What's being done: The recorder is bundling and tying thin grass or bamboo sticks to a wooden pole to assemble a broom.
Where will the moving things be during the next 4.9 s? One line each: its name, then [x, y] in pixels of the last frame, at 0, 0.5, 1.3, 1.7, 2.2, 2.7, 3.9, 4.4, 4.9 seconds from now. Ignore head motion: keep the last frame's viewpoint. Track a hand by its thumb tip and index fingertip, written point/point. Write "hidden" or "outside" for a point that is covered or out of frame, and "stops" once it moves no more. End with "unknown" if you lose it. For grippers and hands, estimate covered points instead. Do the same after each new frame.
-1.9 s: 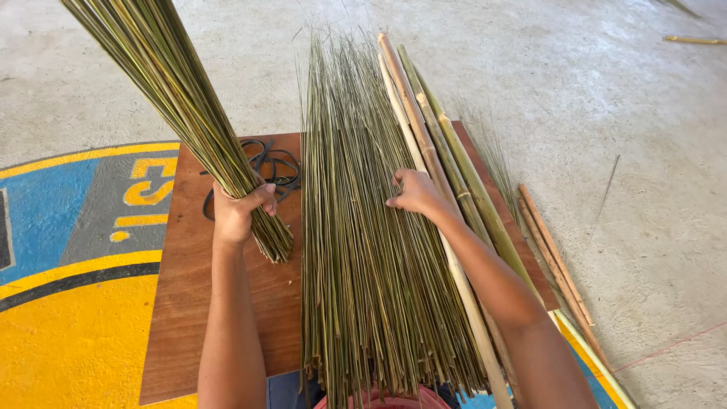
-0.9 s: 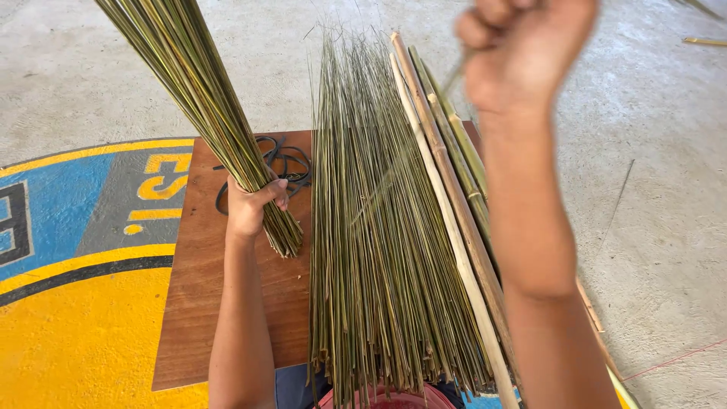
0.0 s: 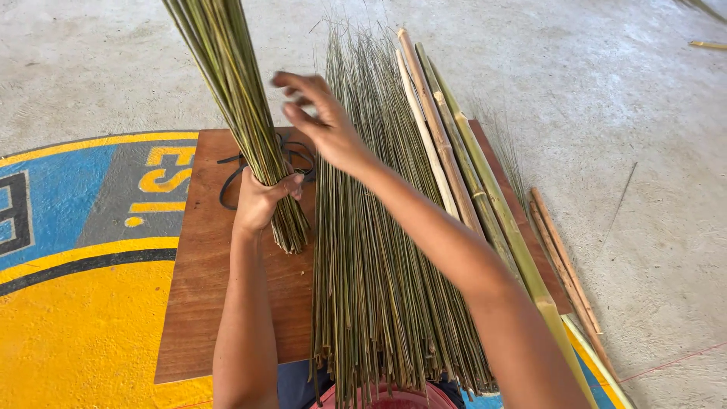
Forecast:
thick bundle of green grass sticks: [237, 89] [225, 89] [223, 90] [223, 90] [225, 88] [226, 90] [252, 91] [240, 90] [238, 89]
few thin green grass sticks: hidden hidden hidden [442, 173] [471, 85] hidden hidden hidden hidden
right hand: [286, 102]/[275, 84] [397, 203]/[404, 192] [439, 161]/[444, 143] [424, 191]/[438, 158] [476, 65]/[459, 69] unknown

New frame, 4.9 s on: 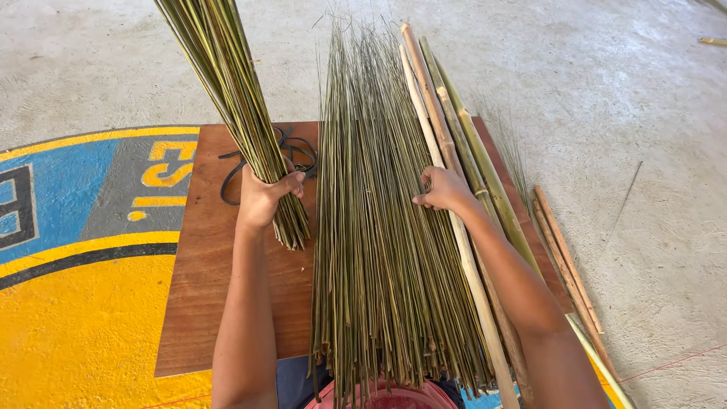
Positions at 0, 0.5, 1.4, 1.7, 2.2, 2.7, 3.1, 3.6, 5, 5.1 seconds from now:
thick bundle of green grass sticks: [235, 86] [235, 87] [237, 89] [239, 91] [243, 91] [251, 91] [246, 91] stops
few thin green grass sticks: hidden hidden [434, 183] [476, 143] [406, 99] [281, 67] hidden hidden hidden hidden
few thin green grass sticks: hidden hidden hidden hidden hidden hidden hidden hidden [486, 68] [498, 55]
right hand: [414, 200]/[426, 185] [427, 183]/[425, 177] [430, 178]/[428, 159] [481, 115]/[469, 113] [452, 41]/[421, 32] [290, 104]/[279, 106] [369, 199]/[376, 182] [390, 190]/[388, 182] [481, 38]/[466, 42] [511, 3]/[492, 20]

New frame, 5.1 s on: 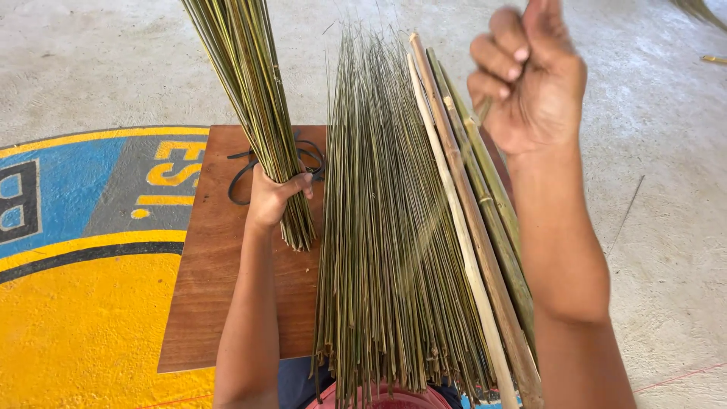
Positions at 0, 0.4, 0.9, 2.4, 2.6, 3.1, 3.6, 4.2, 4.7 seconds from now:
thick bundle of green grass sticks: [253, 89] [255, 86] [273, 85] [275, 87] [278, 69] [254, 79] [270, 84] [404, 74] [608, 80]
pale peeled wooden pole: [463, 234] [463, 234] [463, 234] [463, 234] [463, 234] [463, 234] [463, 234] [463, 234] [448, 237]
few thin green grass sticks: [509, 62] [349, 55] [309, 59] hidden hidden hidden hidden hidden hidden
left hand: [310, 176]/[303, 174] [312, 177]/[308, 167] [316, 178]/[314, 174] [309, 214]/[291, 182] [307, 197]/[268, 164] [312, 213]/[303, 192] [308, 211]/[296, 181] [351, 226]/[353, 180] [452, 220]/[440, 185]
right hand: [524, 12]/[504, 29] [346, 81]/[324, 82] [307, 119]/[320, 77] [251, 180]/[251, 144] [243, 161]/[253, 156] [248, 178]/[253, 167] [252, 184]/[259, 171] [360, 146]/[367, 129] [531, 141]/[548, 135]

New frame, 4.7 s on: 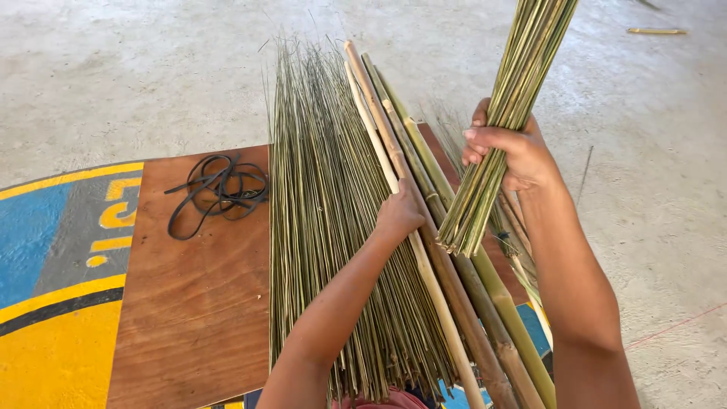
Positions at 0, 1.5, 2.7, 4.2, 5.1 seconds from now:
thick bundle of green grass sticks: [523, 68] [429, 57] [442, 102] [439, 93] [442, 101]
pale peeled wooden pole: [413, 236] outside [191, 264] [194, 295] [191, 293]
left hand: [417, 218]/[402, 185] outside [275, 204]/[259, 195] [317, 210]/[304, 190] [311, 206]/[304, 196]
right hand: [464, 134]/[479, 127] [380, 120]/[387, 116] [350, 162]/[352, 163] [392, 150]/[367, 155] [364, 149]/[365, 146]

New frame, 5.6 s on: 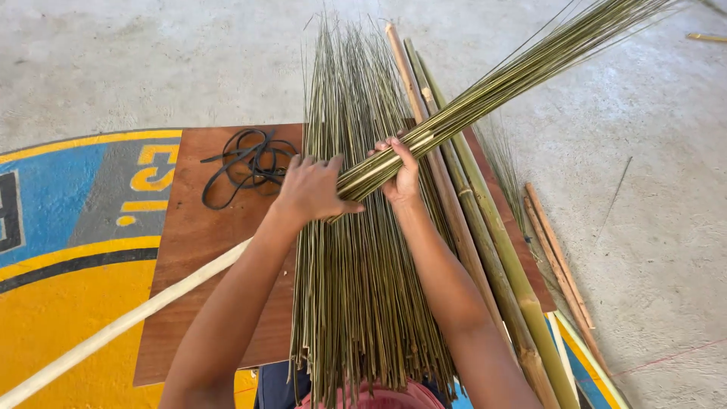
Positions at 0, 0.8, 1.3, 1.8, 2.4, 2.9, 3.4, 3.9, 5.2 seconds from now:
thick bundle of green grass sticks: [483, 98] [491, 105] [484, 109] [480, 89] [476, 90] [477, 92] [479, 104] [466, 99] [472, 116]
pale peeled wooden pole: [214, 268] [226, 267] [217, 270] [210, 268] [198, 281] [179, 296] [200, 278] [184, 278] [184, 278]
left hand: [363, 208]/[336, 166] [365, 200]/[356, 164] [355, 201]/[365, 152] [335, 199]/[337, 168] [336, 215]/[336, 190] [330, 225]/[337, 206] [333, 217]/[336, 166] [326, 221]/[329, 206] [284, 179]/[268, 150]
right hand: [392, 146]/[399, 137] [397, 135]/[395, 141] [402, 135]/[404, 144] [395, 131]/[388, 129] [391, 122]/[388, 128] [369, 149]/[371, 141] [368, 154]/[372, 161] [385, 131]/[381, 126] [367, 153]/[371, 161]

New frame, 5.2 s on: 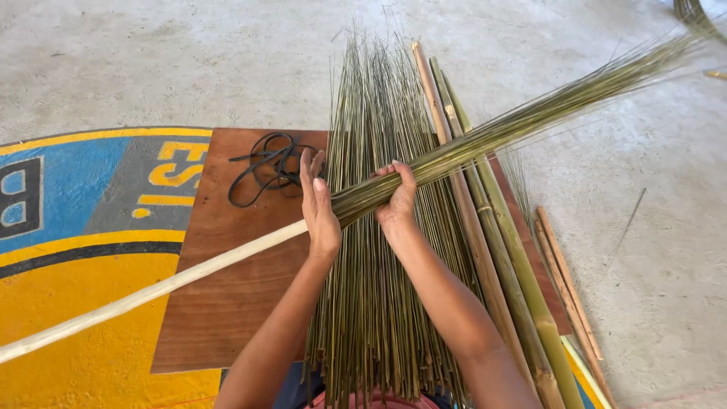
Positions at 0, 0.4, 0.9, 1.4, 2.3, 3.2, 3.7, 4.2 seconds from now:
thick bundle of green grass sticks: [500, 131] [494, 129] [495, 111] [497, 100] [507, 144] [526, 168] [525, 208] [524, 224]
pale peeled wooden pole: [204, 268] [201, 264] [203, 277] [206, 284] [213, 264] [210, 247] [206, 230] [205, 234]
left hand: [314, 179]/[297, 149] [292, 165]/[285, 134] [285, 147]/[291, 147] [293, 139]/[297, 133] [336, 182]/[301, 144] [345, 215]/[349, 197] [306, 190]/[284, 139] [323, 198]/[313, 147]
right hand: [392, 159]/[394, 167] [392, 155]/[395, 164] [414, 157]/[415, 154] [411, 155]/[411, 151] [412, 158]/[412, 166] [368, 224]/[379, 160] [406, 216]/[408, 211] [405, 231]/[403, 220]

